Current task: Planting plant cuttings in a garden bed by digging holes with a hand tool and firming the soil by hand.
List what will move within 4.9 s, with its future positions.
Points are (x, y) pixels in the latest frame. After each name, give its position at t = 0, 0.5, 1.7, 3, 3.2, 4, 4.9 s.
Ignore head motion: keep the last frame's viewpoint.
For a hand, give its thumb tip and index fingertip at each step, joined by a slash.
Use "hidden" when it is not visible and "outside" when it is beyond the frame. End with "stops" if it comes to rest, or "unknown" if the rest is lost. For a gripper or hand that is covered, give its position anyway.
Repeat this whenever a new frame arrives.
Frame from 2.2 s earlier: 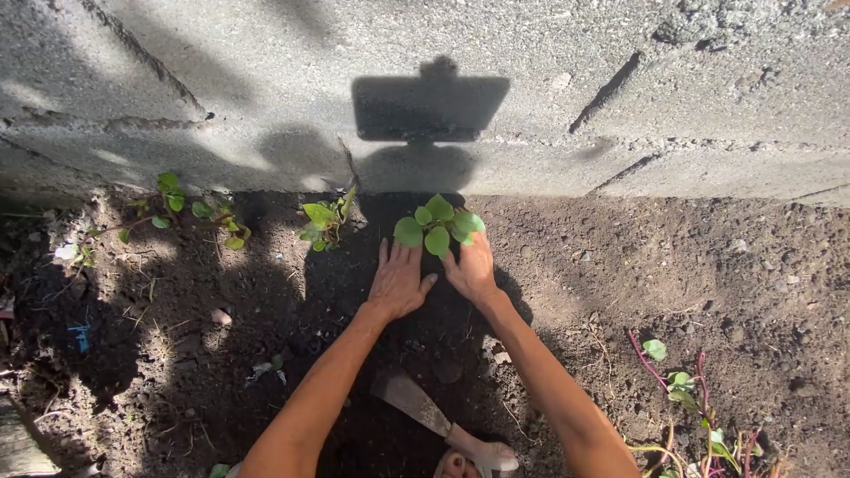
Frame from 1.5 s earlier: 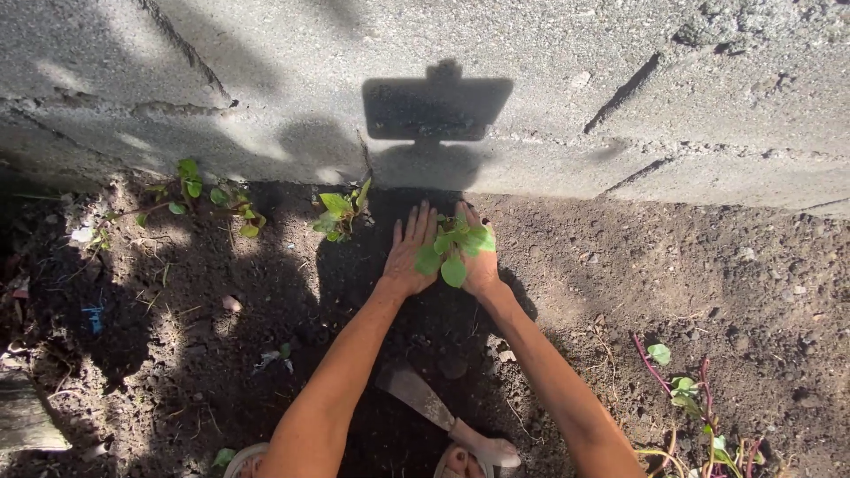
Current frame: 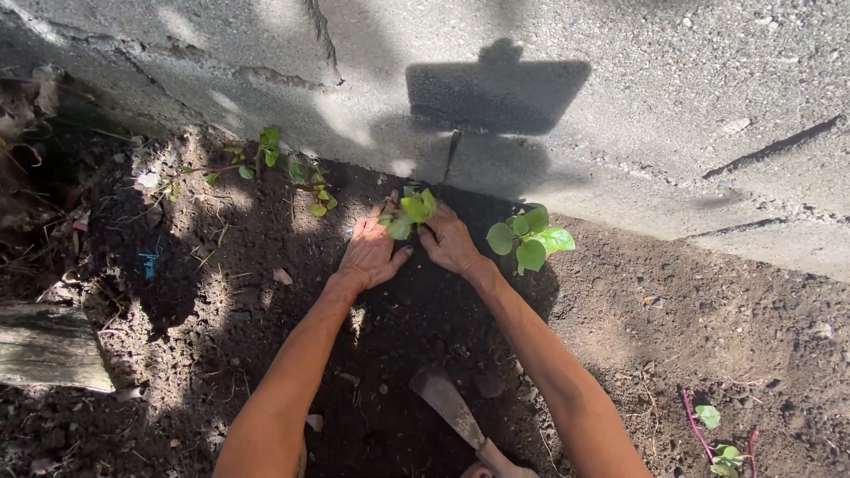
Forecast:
broad-bladed digging knife: (469, 432) (469, 432) (497, 424) (687, 324) (749, 356) (655, 317) (677, 338)
right hand: (419, 226)/(409, 213) (402, 256)/(412, 215) (512, 446)/(505, 454) (678, 365)/(685, 333) (756, 406)/(750, 359) (661, 375)/(661, 360) (688, 386)/(680, 370)

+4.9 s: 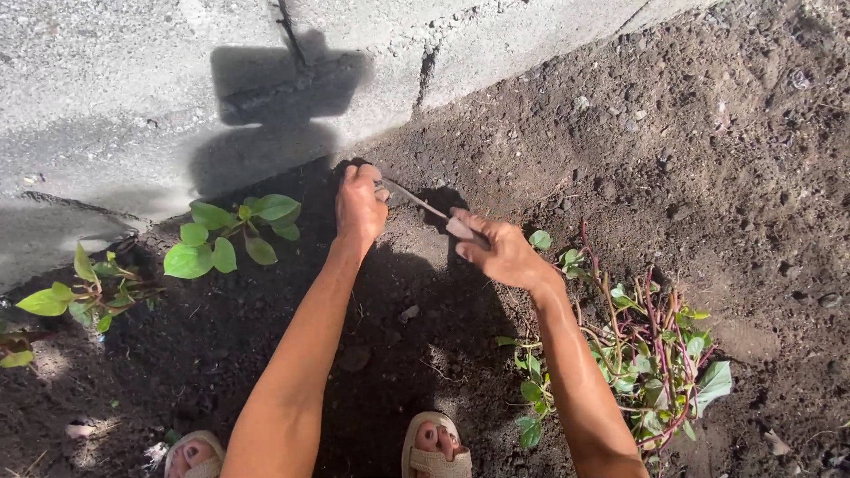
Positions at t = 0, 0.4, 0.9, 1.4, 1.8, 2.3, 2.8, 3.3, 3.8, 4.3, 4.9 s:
broad-bladed digging knife: (436, 214) (406, 208) (429, 198) (436, 206) (444, 188) (423, 193) (433, 181) (416, 178) (415, 178) (417, 189) (422, 216)
small dark stone: (381, 193) (384, 245) (410, 303) (429, 313) (348, 354) hidden hidden hidden hidden hidden hidden
left hand: (374, 178)/(369, 167) (395, 246)/(390, 230) (414, 315)/(417, 300) (430, 324)/(435, 302) (327, 383)/(341, 355) outside (376, 206)/(363, 163) (357, 209)/(356, 166) (359, 209)/(359, 169) (359, 210)/(359, 169) (364, 188)/(375, 168)
right hand: (467, 248)/(457, 238) (436, 236)/(437, 231) (463, 224)/(451, 200) (464, 234)/(453, 212) (474, 214)/(461, 195) (440, 227)/(426, 205) (455, 213)/(442, 189) (456, 202)/(442, 186) (453, 211)/(430, 185) (446, 222)/(428, 194) (460, 256)/(431, 227)

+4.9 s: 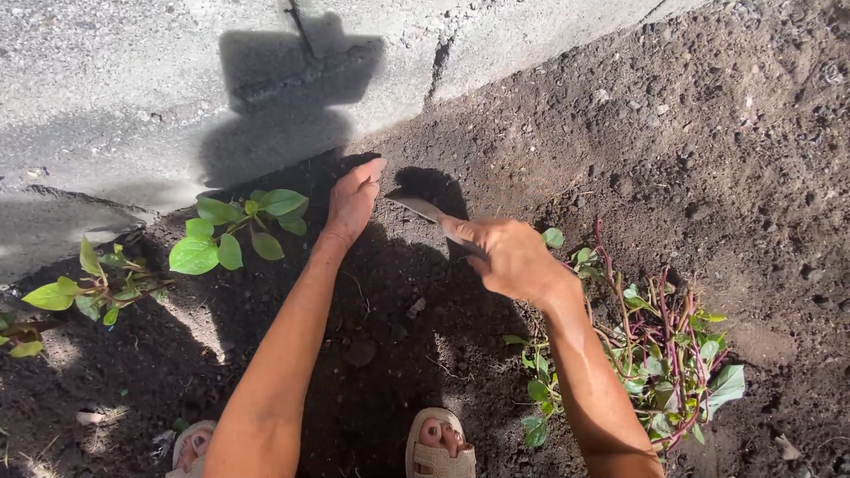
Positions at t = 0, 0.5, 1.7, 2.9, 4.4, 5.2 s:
broad-bladed digging knife: (436, 216) (431, 360) (437, 379) stops
magenta-stemmed cutting: hidden hidden (625, 260) (513, 263) (509, 287) (525, 298)
thin green-stemmed cutting: hidden (582, 338) (582, 338) (582, 338) (573, 311) (572, 288)
left hand: (375, 186)/(387, 165) (415, 198)/(414, 178) (432, 217)/(408, 195) (517, 304)/(519, 298) (522, 322)/(524, 304) (555, 342)/(563, 331)
right hand: (474, 259)/(444, 229) (480, 399)/(462, 376) (595, 287)/(600, 278) (523, 325)/(517, 320) (571, 385)/(576, 381) (543, 338)/(544, 342)

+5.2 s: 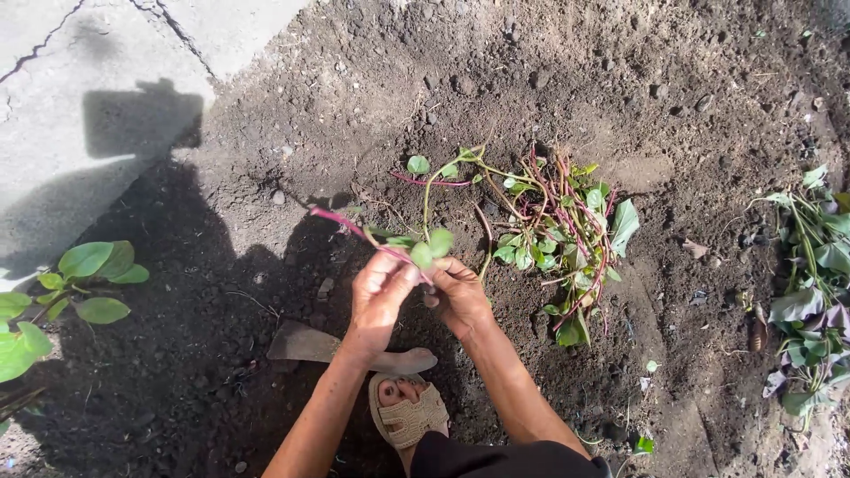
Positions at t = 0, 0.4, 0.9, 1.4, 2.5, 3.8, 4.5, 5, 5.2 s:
magenta-stemmed cutting: (372, 239) (403, 249) (394, 226) (365, 219) (360, 230) (411, 220) (395, 220) (413, 225) (414, 225)
thin green-stemmed cutting: (428, 206) (426, 184) (404, 184) (416, 186) (525, 139) stops
curved tan-stemmed leafy cutting: (487, 252) (487, 252) (487, 252) (487, 252) (487, 252) (462, 186) (388, 176) (415, 186) (412, 179)
left hand: (419, 265)/(424, 251) (420, 264)/(430, 256) (413, 261)/(411, 240) (393, 248)/(390, 234) (385, 249)/(387, 243) (414, 273)/(423, 261) (396, 258)/(404, 246) (405, 264)/(414, 255) (405, 263)/(416, 255)
right hand: (425, 264)/(428, 267) (418, 252)/(425, 252) (408, 263)/(415, 256) (398, 267)/(399, 261) (511, 280)/(497, 266) (458, 191)/(455, 199) (408, 263)/(407, 256) (408, 276)/(407, 276) (425, 267)/(421, 275)

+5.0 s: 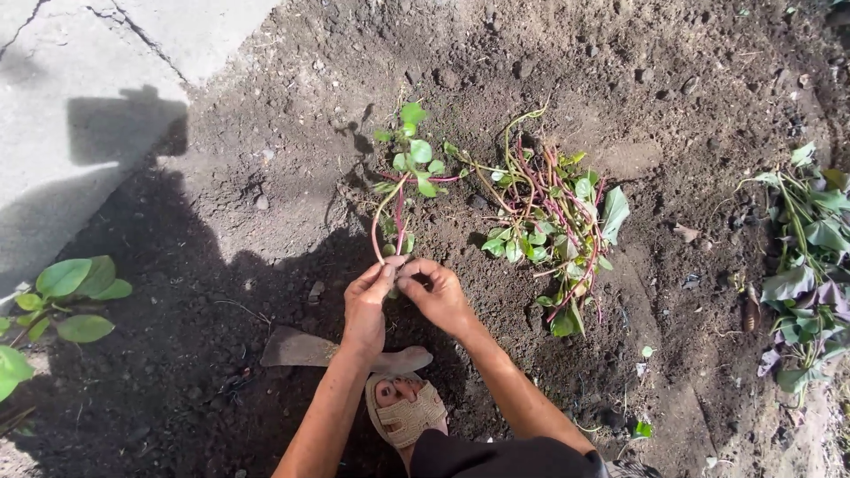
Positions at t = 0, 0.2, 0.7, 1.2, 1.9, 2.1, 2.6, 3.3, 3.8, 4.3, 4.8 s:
magenta-stemmed cutting: (400, 226) (400, 226) (401, 223) (414, 235) (433, 235) (459, 238) (426, 236) (423, 239) (406, 244) (394, 253) (392, 242)
curved tan-stemmed leafy cutting: (393, 190) (392, 182) (393, 186) (406, 215) (418, 223) (393, 208) (410, 215) (407, 216) (382, 209) (365, 221) (360, 218)
left hand: (393, 266)/(402, 257) (393, 265)/(404, 256) (405, 268)/(411, 262) (416, 283)/(424, 275) (412, 284)/(418, 278) (384, 271)/(395, 261) (408, 287)/(410, 274) (409, 293)/(409, 288) (401, 273)/(404, 259) stops
right hand: (397, 278)/(396, 278) (413, 268)/(410, 276) (406, 281)/(407, 279) (430, 286)/(426, 283) (425, 260)/(423, 268) (452, 246)/(443, 256) (421, 264)/(415, 266) (408, 271)/(404, 269) (404, 278)/(400, 273) (424, 277)/(417, 275) (563, 173)/(570, 169)

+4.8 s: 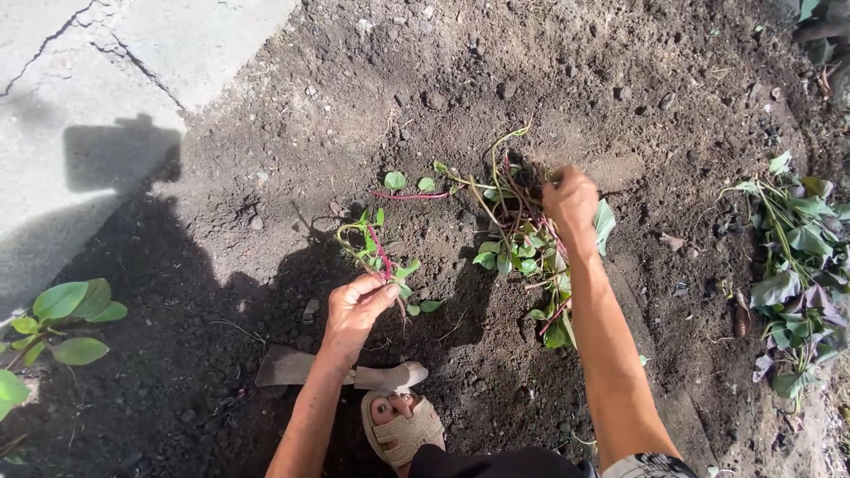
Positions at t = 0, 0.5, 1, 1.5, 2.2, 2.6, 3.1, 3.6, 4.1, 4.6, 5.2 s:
magenta-stemmed cutting: (384, 259) (378, 256) (373, 256) (390, 253) (434, 237) (475, 211) (535, 201) (491, 221) (494, 229) (467, 227) (479, 235)
curved tan-stemmed leafy cutting: (351, 236) (348, 236) (348, 237) (355, 235) (400, 221) (440, 202) (502, 192) (460, 203) (461, 209) (435, 213) (433, 210)
long nearly bare stem cutting: (552, 186) (672, 185) (523, 309) stops
long cutting with yellow leaf: hidden hidden (545, 194) (551, 151) (682, 208) (615, 238) (550, 277) stops
short cutting with small leaves: hidden hidden hidden hidden hidden hidden hidden (620, 248) (683, 244) (702, 214) (577, 280)
left hand: (396, 291)/(395, 281) (391, 285)/(392, 276) (388, 287)/(389, 275) (402, 289)/(404, 276) (447, 274)/(452, 255) (487, 243)/(492, 238) (548, 232)/(549, 238) (502, 248)/(504, 256) (504, 258)/(505, 264) (484, 252)/(486, 255) (487, 263)/(487, 263)
right hand: (548, 187)/(555, 183) (742, 186)/(753, 184) (542, 206)/(537, 195) (551, 147)/(558, 138) outside (729, 298)/(744, 297) (529, 309)/(522, 302) (625, 255)/(624, 251) (684, 282)/(691, 280) (684, 277)/(689, 273) (581, 293)/(583, 288)

